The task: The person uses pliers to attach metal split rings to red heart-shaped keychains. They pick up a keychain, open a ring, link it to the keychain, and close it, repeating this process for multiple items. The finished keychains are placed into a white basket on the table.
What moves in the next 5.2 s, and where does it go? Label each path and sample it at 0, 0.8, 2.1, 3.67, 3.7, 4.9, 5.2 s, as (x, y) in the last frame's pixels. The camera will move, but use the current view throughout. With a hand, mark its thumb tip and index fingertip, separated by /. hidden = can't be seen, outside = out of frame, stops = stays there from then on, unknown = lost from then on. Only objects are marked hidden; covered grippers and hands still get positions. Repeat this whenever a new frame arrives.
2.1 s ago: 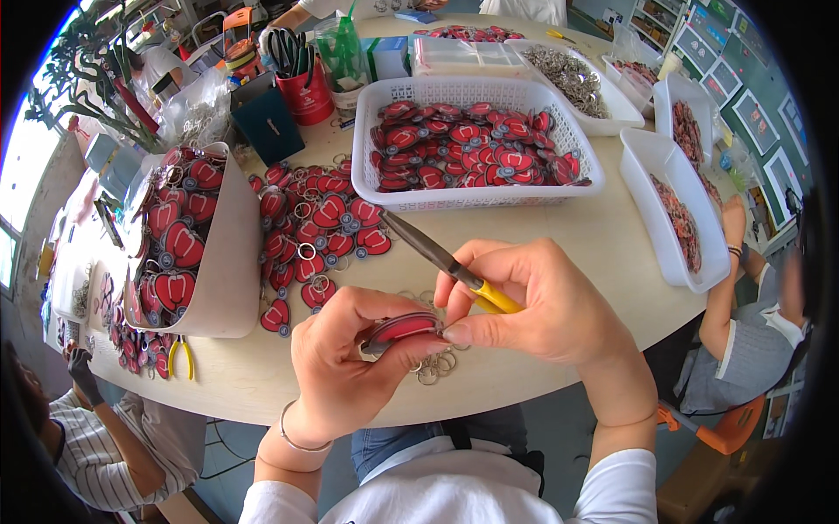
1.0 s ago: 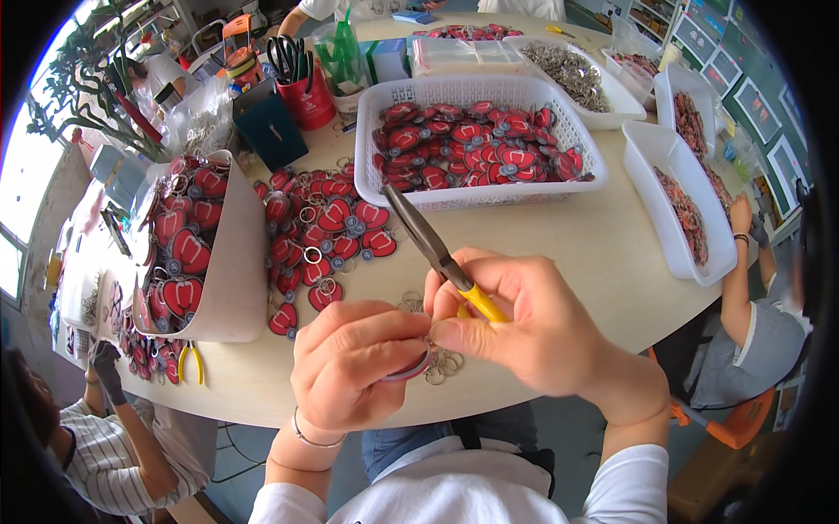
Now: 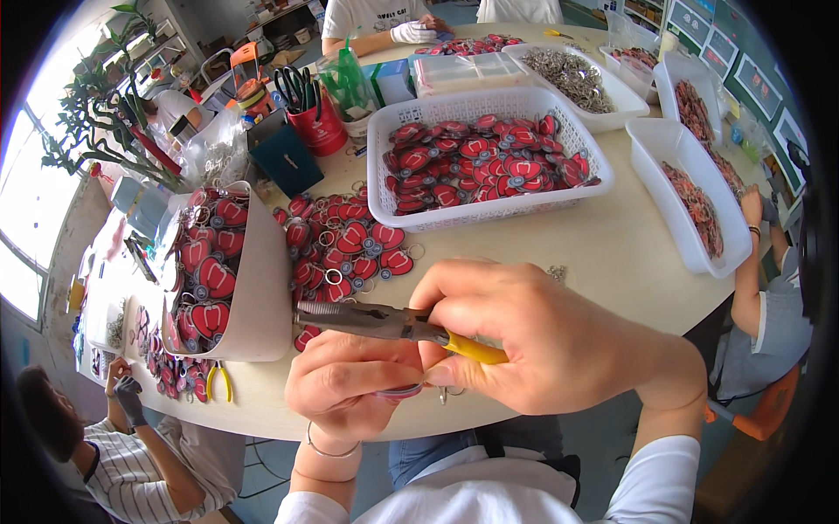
yellow-handled pliers: (422, 329) (436, 291) (429, 261) (459, 258) (459, 258) (500, 366) (504, 364)
red heart-shaped keychain charm: (397, 385) (376, 367) (363, 335) (378, 318) (378, 318) (399, 337) (397, 334)
small metal split ring: (425, 380) (409, 348) (402, 330) (422, 311) (422, 311) (433, 310) (433, 311)
left hand: (419, 375)/(407, 372) (417, 356)/(378, 344) (407, 350)/(360, 313) (421, 323)/(405, 307) (421, 321)/(405, 306) (408, 333)/(419, 305) (407, 331)/(417, 304)
right hand: (429, 366)/(443, 350) (414, 352)/(421, 349) (400, 323)/(415, 321) (424, 303)/(423, 285) (425, 302)/(424, 284) (496, 382)/(502, 419) (487, 382)/(510, 416)

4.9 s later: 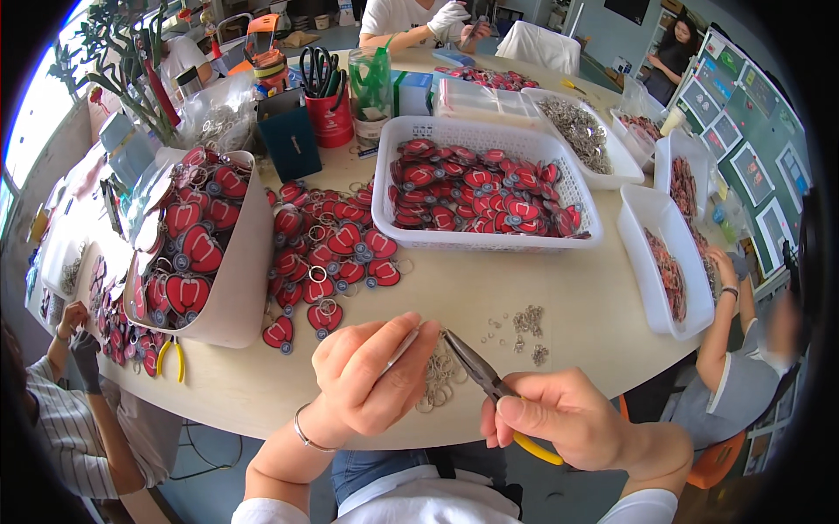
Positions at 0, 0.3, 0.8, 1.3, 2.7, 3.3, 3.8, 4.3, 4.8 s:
yellow-handled pliers: (499, 390) (501, 388) (511, 392) (508, 393) (512, 390) (519, 337) (509, 353) (507, 344) (511, 321)
red heart-shaped keychain charm: (400, 351) (399, 347) (410, 341) (413, 345) (401, 348) (421, 372) (422, 364) (427, 369) (419, 365)
small metal split ring: (442, 330) (441, 331) (449, 338) (446, 345) (454, 342) (454, 353) (458, 338) (455, 338) (448, 339)
left hand: (404, 348)/(431, 323) (404, 345)/(430, 322) (413, 350)/(440, 318) (410, 366)/(440, 326) (421, 349)/(444, 325) (443, 353)/(452, 344) (442, 345)/(451, 331) (450, 349)/(460, 333) (442, 342)/(446, 338)
right hand: (501, 404)/(491, 439) (489, 404)/(497, 437) (496, 410)/(511, 441) (490, 420)/(536, 434) (493, 415)/(525, 434) (477, 355)/(484, 347) (467, 354)/(479, 341) (456, 349)/(466, 336) (459, 346)/(467, 336)

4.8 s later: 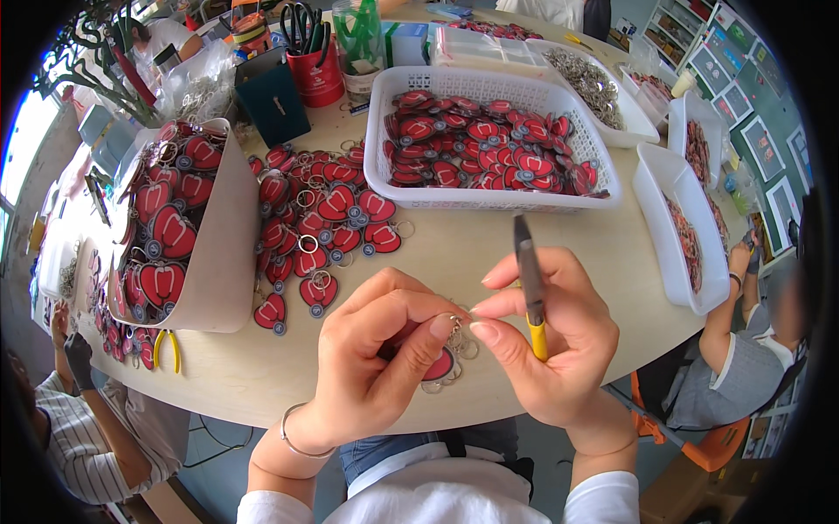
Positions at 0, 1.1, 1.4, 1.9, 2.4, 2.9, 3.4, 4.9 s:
yellow-handled pliers: (534, 299) (473, 267) (469, 266) (473, 265) (477, 276) (477, 273) (475, 279) (493, 290)
red heart-shaped keychain charm: (422, 354) (413, 313) (413, 309) (420, 304) (417, 320) (429, 322) (433, 340) (423, 386)
small metal split ring: (456, 321) (446, 311) (444, 301) (450, 310) (454, 318) (455, 311) (455, 327) (450, 349)
left hand: (449, 325)/(454, 320) (442, 309)/(425, 285) (439, 297)/(430, 279) (450, 320)/(439, 271) (457, 330)/(432, 308) (451, 318)/(448, 301) (451, 328)/(444, 322) (463, 379)/(432, 362)
right hand: (470, 330)/(480, 318) (447, 310)/(445, 306) (441, 307)/(448, 302) (452, 302)/(448, 302) (459, 317)/(451, 318) (453, 310)/(454, 317) (456, 317)/(462, 331) (457, 344)/(458, 343)

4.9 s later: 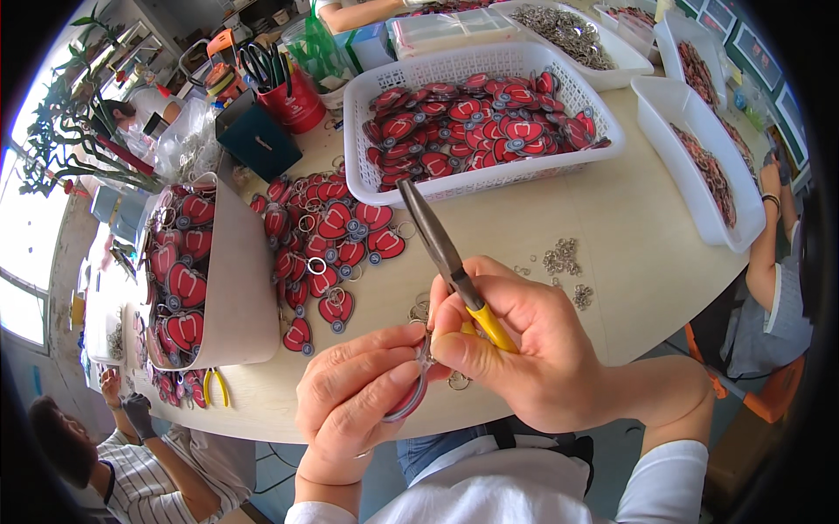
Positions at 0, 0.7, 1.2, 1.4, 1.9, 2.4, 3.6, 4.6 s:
yellow-handled pliers: (463, 284) (451, 278) (450, 271) (445, 273) (428, 303) (442, 268) (436, 299) (440, 297)
red heart-shaped keychain charm: (406, 392) (394, 374) (375, 353) (367, 341) (388, 336) (382, 336) (402, 390) (406, 397)
small metal split ring: (427, 352) (409, 331) (409, 329) (406, 332) (428, 354) (423, 328) (431, 373) (430, 372)
left hand: (455, 379)/(407, 368) (414, 345)/(395, 346) (415, 336)/(381, 328) (415, 340)/(373, 312) (431, 353)/(372, 276) (431, 339)/(379, 315) (477, 387)/(400, 373) (452, 376)/(419, 365)
right hand: (429, 348)/(436, 345) (415, 325)/(429, 317) (411, 320)/(422, 315) (412, 324)/(419, 314) (441, 344)/(454, 327) (423, 333)/(436, 327) (432, 374)/(443, 363) (426, 361)/(440, 360)

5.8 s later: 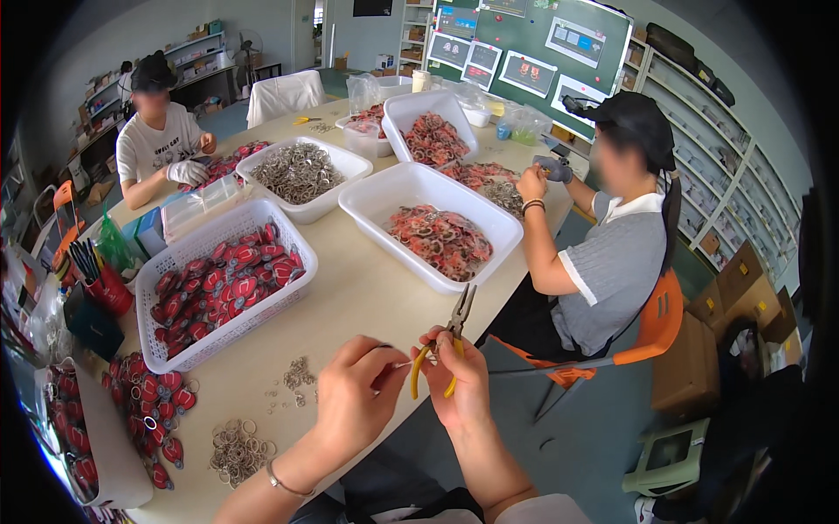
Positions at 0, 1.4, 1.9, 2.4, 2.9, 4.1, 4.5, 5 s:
yellow-handled pliers: (450, 337) (456, 377) (459, 396) (450, 394) (443, 392) (276, 408) (270, 376) (276, 394)
red heart-shaped keychain charm: (381, 376) (401, 326) (406, 301) (412, 285) (408, 299) (231, 451) (185, 441) (203, 441)
small metal split ring: (410, 362) (426, 325) (428, 285) (433, 275) hidden hidden hidden hidden
left hand: (400, 369)/(398, 361) (418, 319)/(416, 314) (423, 293)/(422, 289) (420, 281)/(422, 273) (403, 304)/(402, 273) (216, 438)/(226, 430) (170, 431)/(180, 426) (205, 441)/(200, 426)
right hand: (445, 340)/(436, 335) (438, 385)/(437, 386) (442, 401)/(441, 404) (433, 404)/(433, 403) (426, 400)/(426, 401) (270, 430)/(275, 426) (281, 392)/(278, 384) (287, 408)/(284, 400)

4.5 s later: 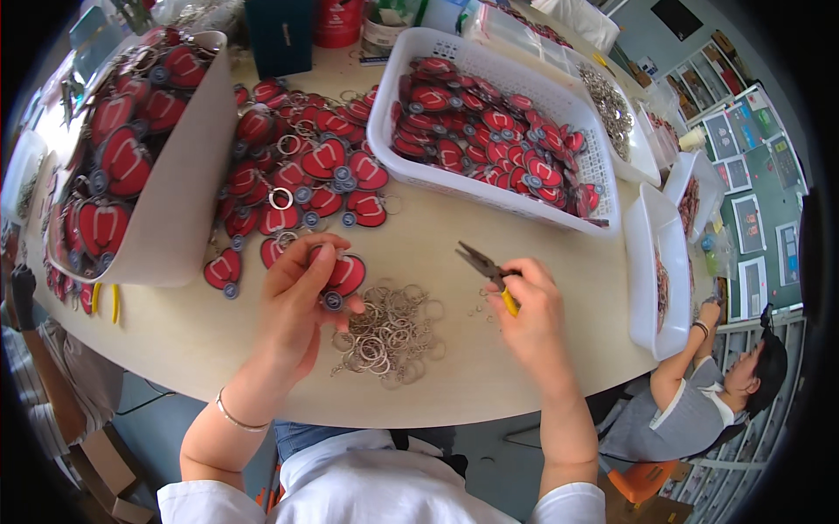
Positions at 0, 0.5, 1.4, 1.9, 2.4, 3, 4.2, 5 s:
yellow-handled pliers: (496, 275) (478, 293) (438, 283) (437, 281) (441, 306) (419, 288) (465, 253) (493, 286)
red heart-shaped keychain charm: (337, 272) (368, 291) (385, 313) (383, 330) (386, 327) (366, 307) (381, 334) (365, 346)
small metal split ring: hidden hidden (411, 311) (415, 322) (405, 318) (392, 298) (423, 319) (392, 330)
metal key ring with short chain: hidden hidden hidden hidden hidden hidden (432, 308) (403, 316)
left hand: (326, 246)/(344, 246) (377, 298)/(375, 267) (405, 320)/(405, 304) (401, 334)/(392, 323) (383, 326)/(389, 309) (378, 308)/(377, 297) (400, 340)/(400, 328) (377, 339)/(378, 330)
right hand: (491, 299)/(499, 292) (475, 316)/(483, 308) (415, 314)/(435, 303) (416, 318)/(423, 314) (409, 320)/(428, 313) (428, 309)/(434, 294) (438, 301)/(436, 298) (449, 337)/(453, 323)

